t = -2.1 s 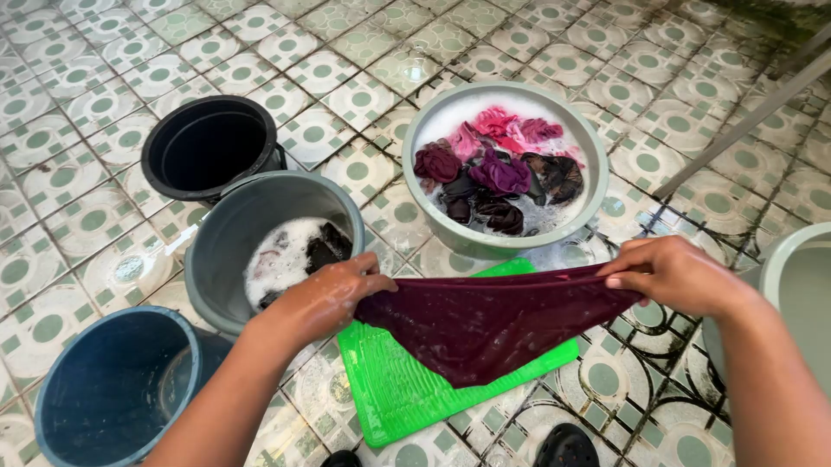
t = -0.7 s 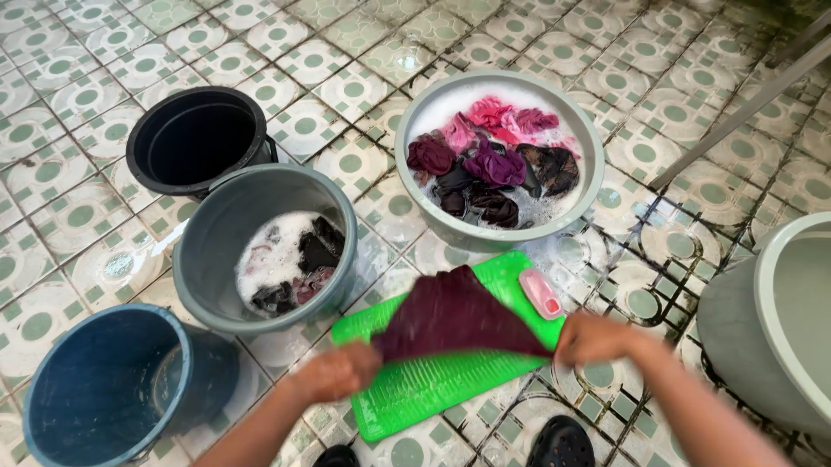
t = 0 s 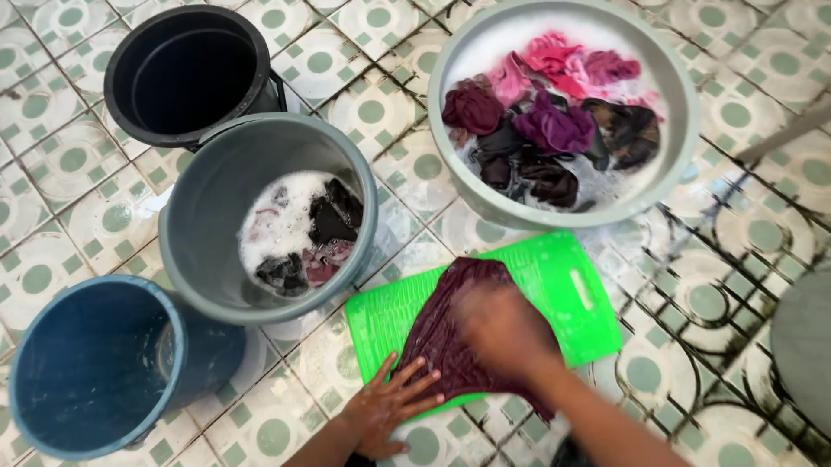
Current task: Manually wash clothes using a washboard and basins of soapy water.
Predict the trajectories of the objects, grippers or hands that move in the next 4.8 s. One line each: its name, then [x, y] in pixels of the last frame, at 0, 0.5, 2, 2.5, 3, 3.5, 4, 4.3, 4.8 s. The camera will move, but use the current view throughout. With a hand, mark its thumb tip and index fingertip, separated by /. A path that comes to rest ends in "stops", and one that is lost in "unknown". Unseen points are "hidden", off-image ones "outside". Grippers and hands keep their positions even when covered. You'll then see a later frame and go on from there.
maroon underwear: [461, 324] [489, 314] [487, 316] [490, 327] [485, 327] [473, 333] [462, 335] stops
pink scrub brush: [470, 304] [437, 315] [447, 326] [583, 269] [587, 300] [587, 300] [503, 291] [474, 298] [510, 296]
left hand: [406, 454]/[445, 398] [406, 417]/[444, 395] [401, 454]/[443, 394] [403, 451]/[447, 393] [397, 393]/[406, 393] [370, 320]/[375, 310] [426, 420]/[439, 350] [402, 460]/[435, 367] [411, 459]/[438, 364]
right hand: [465, 323]/[456, 317] [425, 338]/[415, 325] [439, 331]/[434, 334] [557, 294]/[568, 258] [562, 366]/[559, 366] [578, 258]/[579, 242] [500, 280]/[499, 314] [480, 311]/[471, 292] [508, 315]/[502, 319]

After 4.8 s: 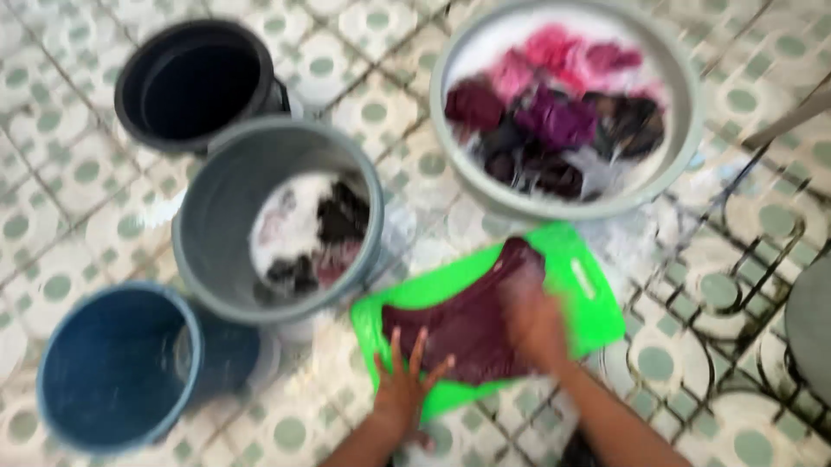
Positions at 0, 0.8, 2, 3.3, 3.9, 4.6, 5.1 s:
maroon underwear: [470, 322] [497, 313] [467, 336] [248, 206] [431, 212] [560, 123] [560, 123]
pink scrub brush: [522, 283] [423, 323] [599, 278] stops
left hand: [429, 443]/[453, 352] [434, 449]/[454, 353] [459, 376]/[439, 318] [253, 182]/[258, 203] [409, 211]/[402, 169] [293, 237]/[309, 190] [266, 190]/[257, 154]
right hand: [520, 302]/[514, 306] [436, 319]/[419, 315] [480, 343]/[472, 338] [432, 335]/[423, 319] [438, 199]/[411, 196] [454, 346]/[457, 293] [445, 352]/[453, 291]

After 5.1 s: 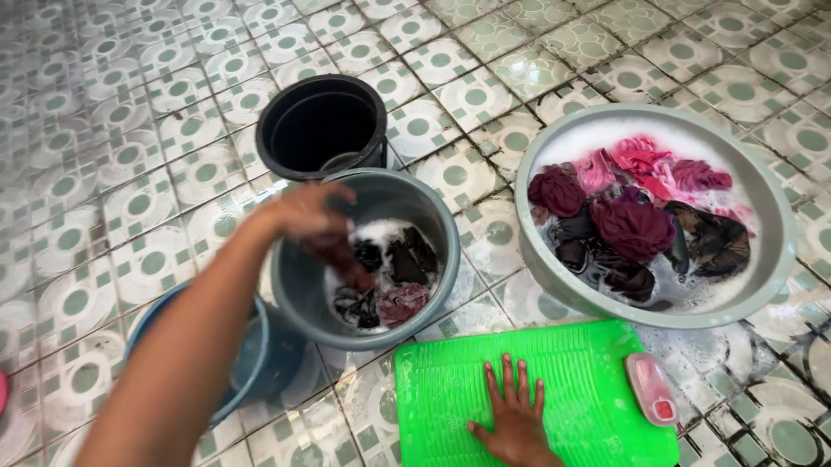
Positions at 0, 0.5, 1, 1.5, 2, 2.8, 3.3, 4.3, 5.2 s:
brown underwear: [341, 257] [327, 200] [448, 466] [448, 409] [467, 417] [488, 376] [468, 415] [542, 401] [547, 348]
left hand: [350, 233]/[348, 201] [317, 120]/[333, 99] [488, 315]/[525, 209] [505, 430]/[525, 345] [450, 389]/[473, 328] [539, 450]/[556, 400] [523, 421]/[535, 391] [502, 432]/[501, 343] [420, 329]/[424, 301]
right hand: [467, 427]/[488, 365] [476, 438]/[486, 363] [495, 350]/[508, 331] [476, 404]/[475, 415] [523, 375]/[532, 376] [485, 371]/[492, 347] [492, 376]/[497, 361] [552, 373]/[550, 377] [701, 399]/[705, 389]

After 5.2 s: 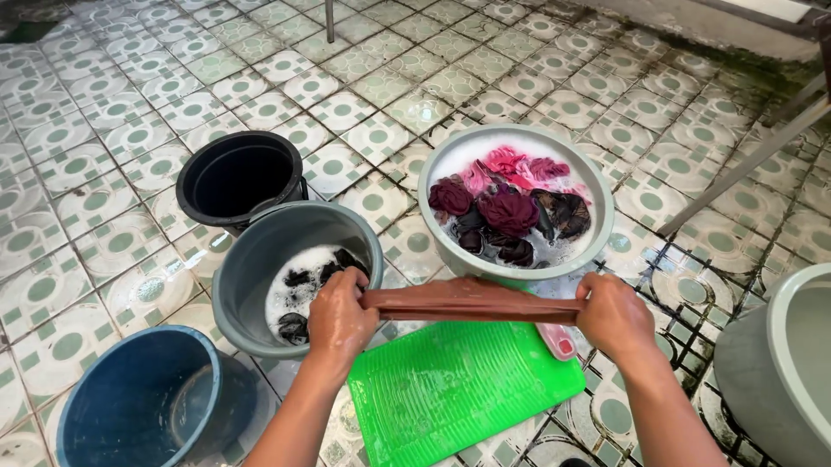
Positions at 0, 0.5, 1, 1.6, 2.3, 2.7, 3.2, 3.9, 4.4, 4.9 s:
pink scrub brush: [556, 337] [556, 337] [556, 337] [556, 337] [556, 337] [556, 337] [426, 395] [508, 306] [468, 302] [550, 297]
brown underwear: [470, 302] [481, 353] [441, 327] [463, 353] [496, 312] [449, 375] [454, 366] [456, 367] [447, 372] [463, 365]
left hand: [368, 311]/[367, 288] [401, 318]/[407, 301] [477, 348]/[493, 306] [415, 322]/[383, 328] [378, 343]/[376, 325] outside outside/[436, 418] outside/[437, 411] outside/[437, 410] outside/[439, 407]
right hand: [582, 312]/[583, 304] [582, 329]/[554, 321] [472, 346]/[454, 305] [504, 374]/[526, 370] [568, 344]/[579, 355] [522, 419]/[525, 419] [431, 401]/[420, 395] [496, 322]/[495, 304] [457, 320]/[456, 304] [538, 319]/[538, 289]

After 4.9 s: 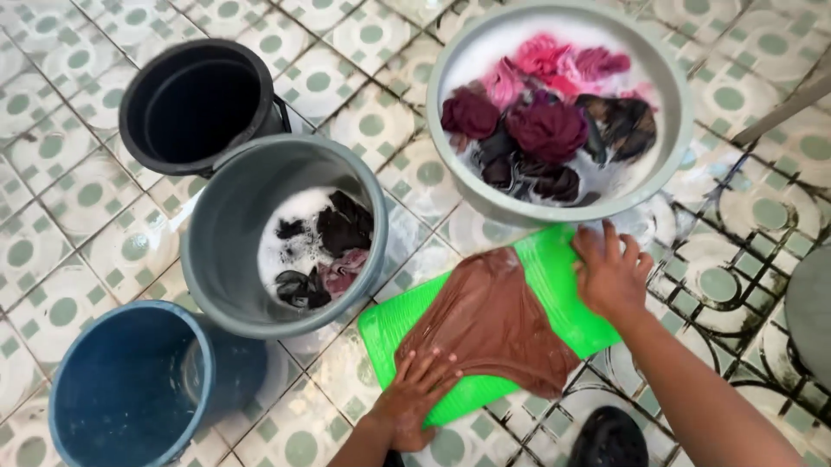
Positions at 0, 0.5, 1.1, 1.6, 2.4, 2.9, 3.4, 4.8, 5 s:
pink scrub brush: [593, 243] [610, 254] [605, 245] [587, 248] [472, 334] [470, 353] [464, 359] [487, 269] [487, 269]
brown underwear: [487, 324] [475, 319] [497, 335] [495, 341] [508, 326] [507, 317] [515, 314] [503, 328] [494, 349]
left hand: [434, 434]/[462, 375] [413, 372]/[432, 361] [429, 363]/[448, 338] [443, 414]/[459, 351] [441, 417]/[456, 354] [443, 416]/[458, 351] [442, 418]/[455, 352] [437, 415]/[458, 352] [470, 389]/[464, 351]
right hand: [577, 270]/[579, 234] [565, 363]/[535, 359] [605, 258]/[623, 230] [577, 262]/[582, 247] [476, 342]/[477, 342] [454, 368]/[469, 332] [469, 346]/[463, 351] [509, 391]/[519, 330] [530, 373]/[524, 375]

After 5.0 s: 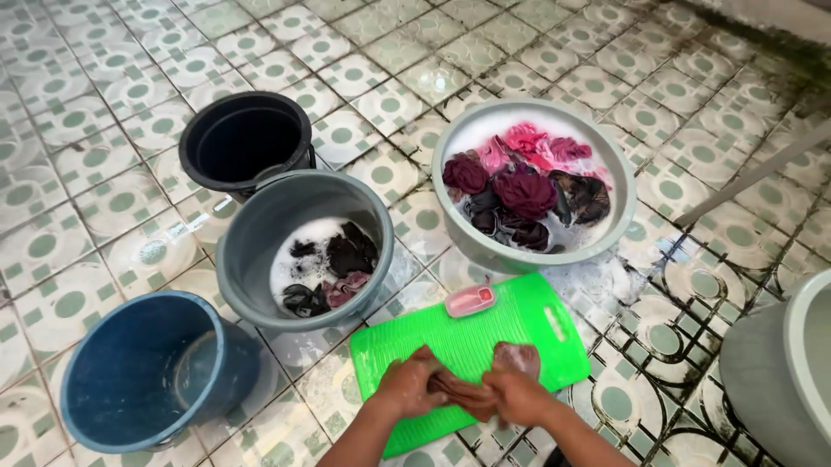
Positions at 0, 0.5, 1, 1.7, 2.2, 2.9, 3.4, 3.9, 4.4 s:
brown underwear: [470, 385] [441, 341] [285, 222] [335, 229] [519, 227] stops
black underwear: hidden hidden hidden hidden hidden [303, 284] [292, 192] [432, 321] [470, 335]
left hand: [447, 404]/[444, 372] [440, 363]/[467, 335] [317, 233]/[296, 207] [344, 191]/[344, 195] [329, 235]/[320, 226] [325, 276]/[314, 275] [313, 167]/[295, 175] [446, 286]/[425, 294] [437, 321]/[425, 320]
right hand: [501, 397]/[496, 398] [461, 355]/[459, 347] [461, 375]/[456, 347] [437, 344]/[427, 330] [452, 391]/[446, 356] [451, 399]/[445, 354] [452, 401]/[446, 353] [473, 329]/[473, 303] [524, 308]/[539, 348]

